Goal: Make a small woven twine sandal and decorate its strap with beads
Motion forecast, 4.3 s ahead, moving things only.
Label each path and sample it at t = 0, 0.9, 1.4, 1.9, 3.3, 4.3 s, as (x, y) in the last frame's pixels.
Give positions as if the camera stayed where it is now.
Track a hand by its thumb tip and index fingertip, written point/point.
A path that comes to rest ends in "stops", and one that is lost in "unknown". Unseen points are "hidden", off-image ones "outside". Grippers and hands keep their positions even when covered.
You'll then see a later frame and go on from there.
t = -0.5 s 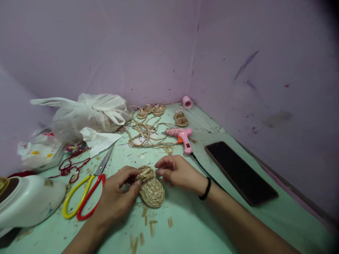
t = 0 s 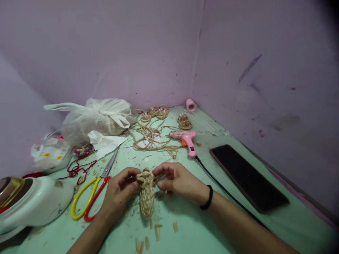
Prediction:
woven twine sandal: (147, 193) (140, 198) (145, 173) (152, 169) (190, 142) (161, 163)
scissors with red and yellow handles: (101, 181) (101, 181) (101, 181) (101, 181) (65, 190) (138, 188)
left hand: (140, 181)/(140, 176) (142, 194)/(146, 170) (136, 179)/(134, 183) (140, 182)/(144, 181) (86, 181)/(86, 178) (131, 206)/(134, 177)
right hand: (158, 186)/(151, 177) (146, 191)/(146, 173) (160, 165)/(160, 149) (153, 168)/(149, 169) (195, 138)/(188, 135) (160, 165)/(163, 172)

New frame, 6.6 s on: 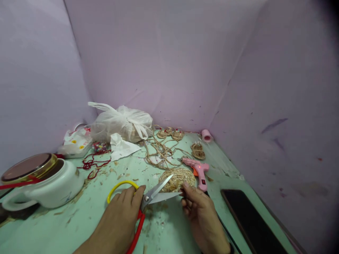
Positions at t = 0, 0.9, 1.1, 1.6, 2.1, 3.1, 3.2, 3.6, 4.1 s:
woven twine sandal: (177, 181) (171, 181) (171, 180) (172, 181) (173, 181) (194, 170) (195, 170) (196, 170) (155, 197)
scissors with red and yellow handles: (143, 202) (143, 203) (142, 205) (143, 206) (110, 178) (105, 178) stops
left hand: (130, 210)/(143, 189) (131, 212)/(144, 192) (129, 212)/(143, 194) (131, 217)/(144, 199) (109, 182)/(110, 174) (171, 237)/(184, 222) (181, 241)/(192, 218) (148, 174)/(145, 162) (129, 191)/(141, 173)
right hand: (182, 183)/(183, 189) (178, 187)/(178, 198) (179, 185)/(176, 196) (181, 185)/(177, 195) (184, 184)/(180, 188) (204, 178)/(198, 183) (203, 178)/(199, 183) (204, 178)/(200, 181) (169, 190)/(163, 201)

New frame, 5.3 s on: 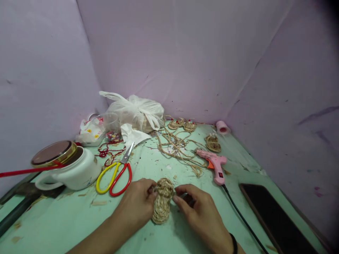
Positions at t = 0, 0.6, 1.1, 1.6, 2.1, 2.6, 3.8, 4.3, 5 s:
woven twine sandal: (163, 200) (175, 203) (175, 204) (175, 206) (175, 206) (176, 204) (180, 202) (181, 202) (175, 195)
left hand: (154, 192)/(159, 192) (166, 200)/(167, 198) (169, 194)/(167, 193) (169, 189)/(168, 188) (171, 191)/(171, 188) (170, 189)/(173, 187) (168, 195)/(176, 190) (169, 195)/(180, 193) (168, 186)/(169, 180)
right hand: (177, 197)/(174, 195) (181, 194)/(178, 196) (180, 188)/(174, 181) (178, 187)/(171, 184) (178, 187)/(172, 185) (190, 177)/(185, 174) (185, 185)/(181, 182) (182, 180)/(185, 190) (182, 194)/(176, 180)

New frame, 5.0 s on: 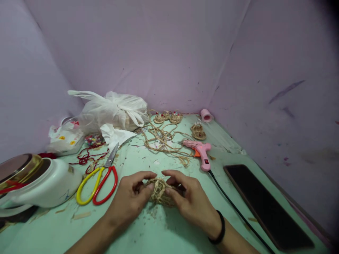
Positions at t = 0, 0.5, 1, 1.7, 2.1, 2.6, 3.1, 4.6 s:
left hand: (153, 184)/(155, 178) (155, 189)/(159, 190) (153, 189)/(157, 190) (153, 190)/(158, 190) (153, 188)/(157, 189) (152, 189)/(157, 189) (155, 187)/(155, 187) (141, 200)/(144, 174)
right hand: (169, 189)/(161, 176) (167, 193)/(158, 188) (167, 192)/(155, 189) (167, 193)/(156, 187) (174, 196)/(163, 189) (172, 194)/(164, 187) (165, 203)/(161, 180) (168, 204)/(167, 190)

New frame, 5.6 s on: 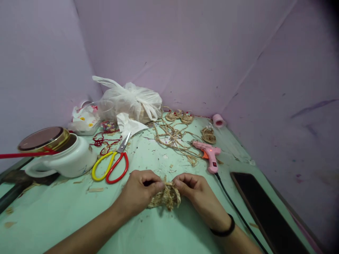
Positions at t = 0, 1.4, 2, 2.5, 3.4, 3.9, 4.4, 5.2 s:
woven twine sandal: (165, 197) (163, 182) (161, 175) (172, 181) (166, 188) stops
pink hot glue gun: (210, 152) (210, 152) (210, 152) (210, 152) (210, 152) (210, 152) (210, 152) (221, 151)
left hand: (165, 186)/(165, 191) (157, 170)/(157, 172) (159, 165)/(157, 169) (166, 181)/(163, 165) (163, 178)/(167, 171) (162, 176)/(169, 172) (163, 177)/(168, 173) (159, 169)/(165, 172)
right hand: (172, 180)/(173, 189) (179, 173)/(177, 184) (171, 179)/(169, 176) (176, 176)/(172, 166) (173, 173)/(167, 167) (170, 171)/(166, 169) (170, 171)/(166, 171) (210, 165)/(210, 164)

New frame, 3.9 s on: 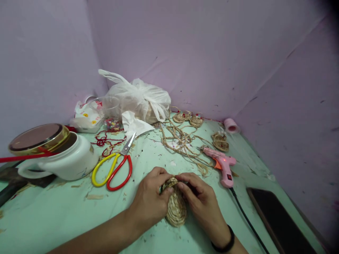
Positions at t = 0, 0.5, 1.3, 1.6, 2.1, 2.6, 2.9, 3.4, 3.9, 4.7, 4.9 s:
pink hot glue gun: (224, 162) (224, 162) (239, 163) (234, 179) (283, 172) (222, 205) (220, 205) (219, 205) (220, 204) (227, 149) (223, 150)
left hand: (170, 188)/(178, 183) (170, 188)/(177, 185) (166, 178)/(173, 182) (166, 176)/(169, 182) (167, 180)/(170, 181) stops
right hand: (179, 183)/(174, 180) (179, 183)/(174, 182) (225, 179)/(225, 177) (226, 193)/(224, 190) (265, 190)/(263, 186) (218, 224)/(211, 206) (216, 226)/(209, 209) (215, 224)/(209, 207) (215, 223)/(209, 209) (221, 152)/(223, 155) (220, 151)/(218, 157)

